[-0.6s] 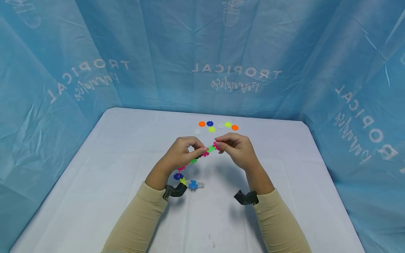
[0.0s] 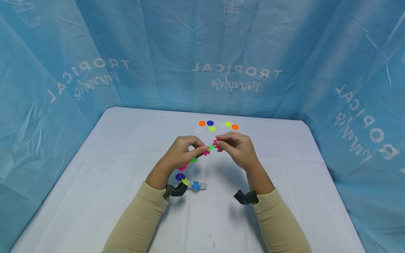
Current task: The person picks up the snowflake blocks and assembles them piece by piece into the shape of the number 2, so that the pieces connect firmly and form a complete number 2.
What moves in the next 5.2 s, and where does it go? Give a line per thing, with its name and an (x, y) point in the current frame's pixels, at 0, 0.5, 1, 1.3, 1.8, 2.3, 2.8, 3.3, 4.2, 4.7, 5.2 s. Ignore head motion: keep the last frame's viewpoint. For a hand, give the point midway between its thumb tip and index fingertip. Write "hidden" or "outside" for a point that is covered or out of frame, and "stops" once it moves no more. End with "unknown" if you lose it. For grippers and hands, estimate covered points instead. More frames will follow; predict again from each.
multicolored snowflake block chain: (195, 160) (195, 160) (195, 160) (195, 161) (194, 161) (195, 162) (195, 160) (197, 160) (218, 147) (216, 149) (215, 148)
pink snowflake block: (216, 144) (217, 144) (217, 143) (218, 143) (222, 143) (218, 145) (217, 142) (218, 140) (239, 131) (236, 133) (235, 133)
white snowflake block: (198, 131) (198, 131) (198, 131) (198, 131) (198, 131) (198, 131) (198, 131) (198, 131) (198, 131) (200, 130) (205, 125)
left hand: (202, 151) (202, 151) (202, 151) (202, 151) (202, 151) (203, 152) (203, 150) (204, 149) (193, 132) (196, 132) (200, 126)
right hand: (213, 142) (214, 140) (214, 142) (215, 142) (218, 140) (214, 143) (213, 138) (213, 139) (235, 131) (232, 133) (231, 132)

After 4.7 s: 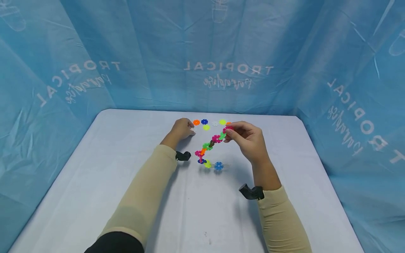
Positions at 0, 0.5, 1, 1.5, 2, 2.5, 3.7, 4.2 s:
multicolored snowflake block chain: (208, 147) (206, 146) (201, 148) (197, 150) (196, 152) (195, 152) (210, 144) (209, 146)
pink snowflake block: (227, 130) (226, 130) (221, 132) (217, 134) (215, 137) (214, 138) (231, 129) (229, 130)
white snowflake block: (192, 129) (194, 123) (206, 134) (204, 134) (205, 138) (204, 139) (222, 129) (222, 130)
left hand: (190, 131) (192, 125) (203, 132) (202, 132) (202, 136) (202, 136) (193, 123) (192, 122)
right hand: (223, 130) (222, 130) (216, 133) (212, 136) (210, 138) (209, 140) (227, 130) (225, 131)

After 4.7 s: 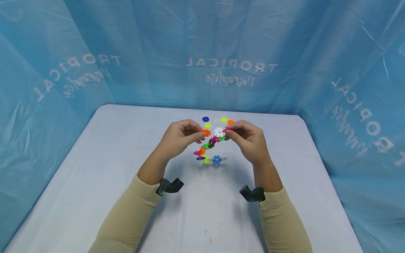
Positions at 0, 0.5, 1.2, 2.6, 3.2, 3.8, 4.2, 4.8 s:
multicolored snowflake block chain: (206, 147) (204, 148) (200, 149) (199, 152) (205, 151) (211, 149) (219, 146) (220, 146)
pink snowflake block: (227, 130) (224, 131) (222, 134) (222, 138) (227, 138) (234, 136) (243, 133) (245, 132)
white snowflake block: (219, 132) (217, 134) (214, 135) (214, 139) hidden hidden hidden hidden
orange snowflake block: (206, 133) (206, 134) (206, 134) (207, 136) (211, 136) (216, 136) (225, 132) (226, 132)
left hand: (199, 134) (201, 137) (201, 137) (202, 138) (206, 138) (203, 133) (193, 125) (204, 127)
right hand: (222, 132) (219, 134) (214, 137) (208, 140) (210, 138) (215, 135) (223, 132) (226, 132)

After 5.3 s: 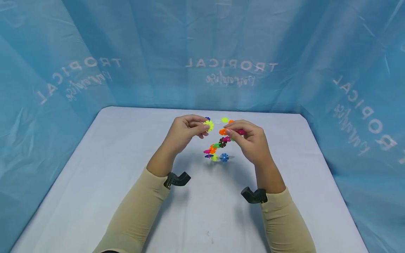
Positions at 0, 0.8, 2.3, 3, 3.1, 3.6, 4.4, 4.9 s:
multicolored snowflake block chain: (217, 145) (213, 144) (211, 147) (216, 148) (217, 149) (217, 149) (218, 150) (226, 148)
pink snowflake block: (240, 132) (234, 134) hidden hidden hidden hidden hidden (253, 138)
orange snowflake block: (223, 131) (219, 133) (215, 135) (218, 136) (219, 137) (221, 136) (226, 136) (234, 134)
neon yellow snowflake block: (209, 126) (208, 133) (209, 135) (213, 136) (214, 137) (215, 137) (221, 135) (234, 131)
left hand: (205, 124) (206, 128) (206, 131) (210, 133) (211, 133) (211, 134) (203, 125) (202, 120)
right hand: (222, 132) (216, 133) (213, 135) (215, 135) (215, 136) (215, 138) (222, 136) (231, 132)

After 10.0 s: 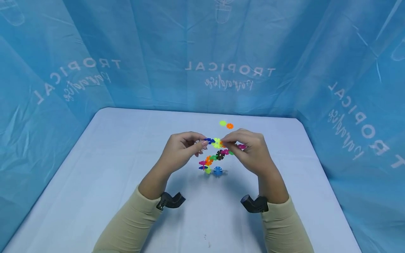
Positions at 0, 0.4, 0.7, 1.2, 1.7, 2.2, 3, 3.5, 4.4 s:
multicolored snowflake block chain: (215, 157) (211, 155) (212, 156) (215, 156) (216, 156) (217, 158) (217, 161) (219, 160) (247, 150)
neon yellow snowflake block: (217, 143) (217, 143) (221, 144) (223, 146) (221, 147) hidden hidden hidden (259, 140)
dark blue snowflake block: (209, 141) (209, 141) (210, 141) (215, 140) (215, 141) (212, 145) (208, 148) (213, 146) (253, 133)
white snowflake block: (204, 145) (204, 146) (205, 146) (206, 142) (205, 141) (204, 146) (202, 147) (207, 146) (251, 128)
left hand: (203, 142) (204, 142) (206, 143) (203, 138) (203, 138) (200, 143) (201, 142) (205, 141) (216, 118)
right hand: (218, 143) (214, 142) (209, 143) (214, 139) (212, 141) (211, 145) (205, 147) (209, 148) (251, 132)

